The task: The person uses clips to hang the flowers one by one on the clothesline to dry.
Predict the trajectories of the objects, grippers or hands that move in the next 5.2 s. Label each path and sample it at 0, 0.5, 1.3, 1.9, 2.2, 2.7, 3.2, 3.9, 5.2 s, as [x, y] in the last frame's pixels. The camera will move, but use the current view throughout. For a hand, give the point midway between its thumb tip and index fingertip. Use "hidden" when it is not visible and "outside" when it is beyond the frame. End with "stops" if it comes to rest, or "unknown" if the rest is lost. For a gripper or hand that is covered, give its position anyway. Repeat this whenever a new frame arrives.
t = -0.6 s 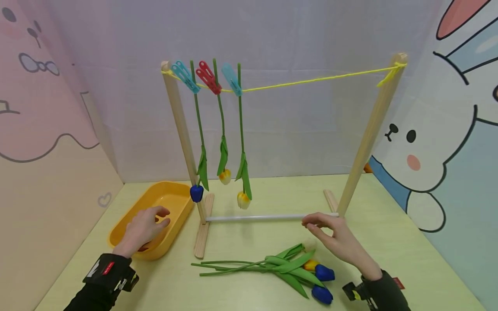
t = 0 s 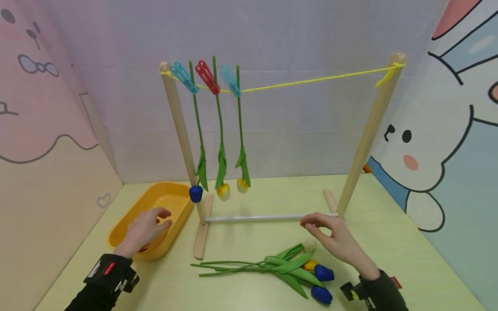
dark purple clothespin: hidden hidden hidden hidden hidden [146, 235] [156, 231] [172, 226] [177, 216]
white tulip: [261, 266] [261, 266] [261, 266] [261, 266] [261, 266] [261, 266] [261, 266] [261, 264] [262, 248]
left hand: [171, 220] [171, 222] [167, 225] [158, 232] [151, 233] [149, 229] unknown
right hand: [303, 225] [302, 226] [302, 226] [302, 227] [302, 227] [301, 227] [287, 239] [260, 267] [266, 248]

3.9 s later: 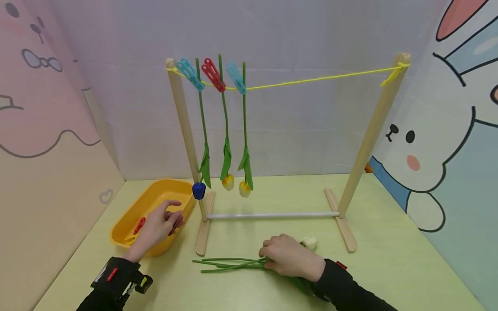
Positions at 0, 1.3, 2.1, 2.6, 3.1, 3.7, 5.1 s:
dark purple clothespin: [174, 223] [180, 213] [186, 208] [191, 194] [201, 187] [211, 177] [237, 124]
white tulip: [263, 262] [264, 246] [294, 180] [310, 159] [312, 150] [312, 139] [295, 125]
left hand: [180, 209] [189, 210] [195, 201] [199, 191] [206, 185] [215, 174] [239, 119]
right hand: [262, 264] [269, 246] [295, 193] [307, 178] [305, 169] [306, 158] [293, 142]

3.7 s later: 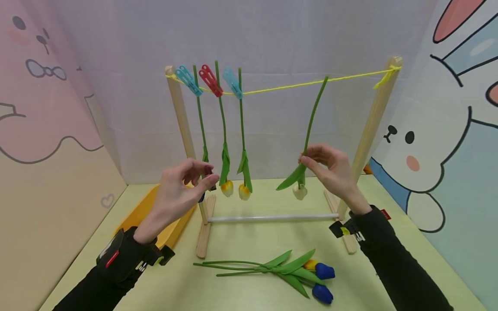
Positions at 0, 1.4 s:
dark purple clothespin: [209, 179] [234, 127]
white tulip: [307, 141] [291, 127]
left hand: [213, 176] [236, 122]
right hand: [302, 159] [289, 144]

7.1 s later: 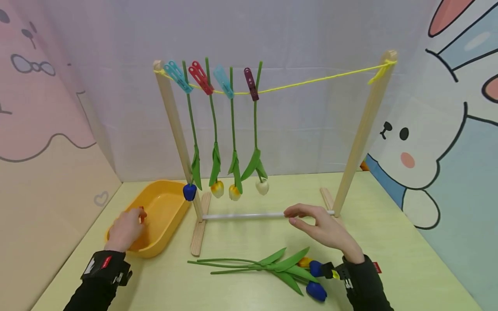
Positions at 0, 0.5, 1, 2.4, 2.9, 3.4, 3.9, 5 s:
red clothespin: [142, 214] [145, 213] [148, 194] [215, 194] stops
blue tulip: [269, 269] [269, 269] [269, 269] [269, 269] [270, 268] [269, 265] [272, 263] [282, 224]
left hand: [144, 221] [150, 218] [152, 196] [211, 201] [211, 201] [210, 200] stops

